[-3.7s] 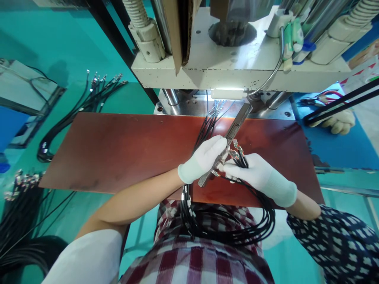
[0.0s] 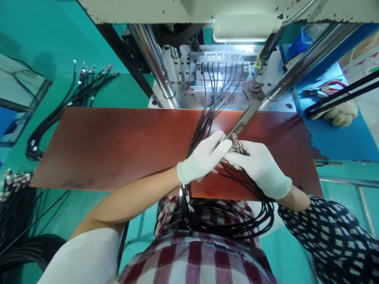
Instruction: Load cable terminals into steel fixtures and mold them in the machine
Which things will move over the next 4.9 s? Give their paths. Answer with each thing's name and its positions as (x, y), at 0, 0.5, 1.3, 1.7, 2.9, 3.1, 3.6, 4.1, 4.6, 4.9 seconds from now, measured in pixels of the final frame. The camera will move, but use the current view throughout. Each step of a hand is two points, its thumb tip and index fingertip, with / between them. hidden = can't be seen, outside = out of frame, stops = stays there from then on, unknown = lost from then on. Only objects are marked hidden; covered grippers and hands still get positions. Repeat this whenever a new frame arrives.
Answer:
left hand: (231, 140)/(222, 151) (229, 137)/(218, 150) (231, 141)/(222, 153) (229, 139)/(228, 151) (225, 135)/(221, 148) (226, 135)/(222, 148) (230, 142)/(222, 153) (231, 143)/(220, 153) (230, 143)/(223, 155) (233, 145)/(225, 157)
right hand: (224, 153)/(232, 160) (238, 154)/(237, 152) (235, 146)/(243, 160) (235, 147)/(245, 158) (244, 146)/(236, 145) (251, 132)/(244, 135) (239, 139)/(242, 151) (274, 125)/(250, 133) (267, 146)/(258, 149) (248, 146)/(254, 152)

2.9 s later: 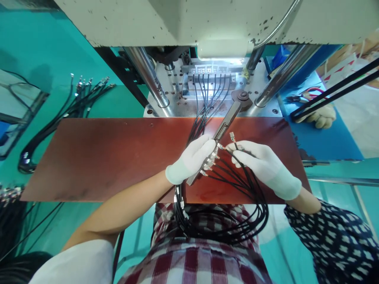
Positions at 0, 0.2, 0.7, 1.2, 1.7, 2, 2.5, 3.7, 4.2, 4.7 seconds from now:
steel fixture bar: (216, 141) (215, 142) (218, 145) (218, 146) (218, 149) (218, 151) (218, 151) (216, 152) stops
left hand: (215, 141)/(213, 153) (215, 141)/(213, 153) (219, 147)/(213, 158) (221, 148)/(212, 158) (220, 148)/(215, 160) (222, 150)/(216, 162) (223, 153)/(212, 161) (222, 151)/(215, 162) (223, 154)/(211, 161) (221, 150)/(210, 160)
right hand: (233, 151)/(227, 150) (238, 137)/(233, 140) (228, 144)/(231, 155) (258, 130)/(239, 138) (254, 150)/(247, 153) (237, 151)/(243, 156) (235, 151)/(241, 156) (241, 146)/(245, 159) (241, 144)/(247, 159) (237, 156)/(237, 156)

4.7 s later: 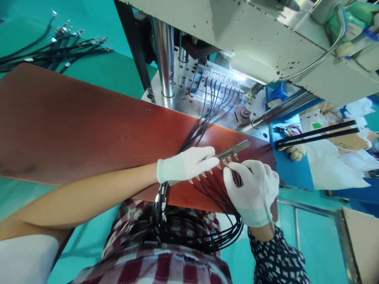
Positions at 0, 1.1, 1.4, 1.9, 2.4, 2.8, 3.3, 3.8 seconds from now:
bundle of black cables with metal terminals: (198, 242) (196, 241) (193, 242) (190, 241) (188, 242) (187, 242) (187, 241) (196, 241)
right hand: (230, 168)/(230, 167) (223, 166)/(223, 169) (214, 172)/(216, 172) (210, 175)/(212, 177) (204, 178)/(208, 176) (202, 177)/(204, 179) (197, 181)/(197, 187) (235, 160)/(236, 158)

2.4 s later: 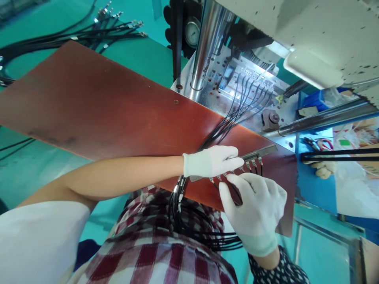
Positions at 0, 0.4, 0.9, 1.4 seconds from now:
right hand: (226, 179)/(229, 178) (223, 178)/(224, 180) (217, 180)/(217, 186) (259, 166)/(260, 165)

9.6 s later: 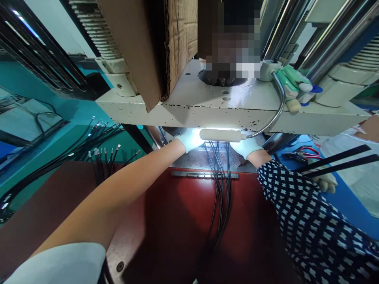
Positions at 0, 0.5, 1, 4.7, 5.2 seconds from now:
bundle of black cables with metal terminals: hidden (213, 244) (213, 240) (210, 249) (205, 253)

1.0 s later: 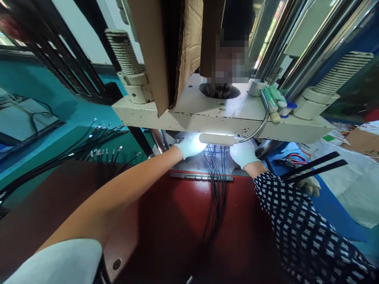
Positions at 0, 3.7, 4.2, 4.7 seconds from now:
bundle of black cables with metal terminals: (208, 241) (206, 250) (201, 254) (197, 258)
left hand: (205, 144)/(210, 143) (195, 138)/(200, 135) unknown

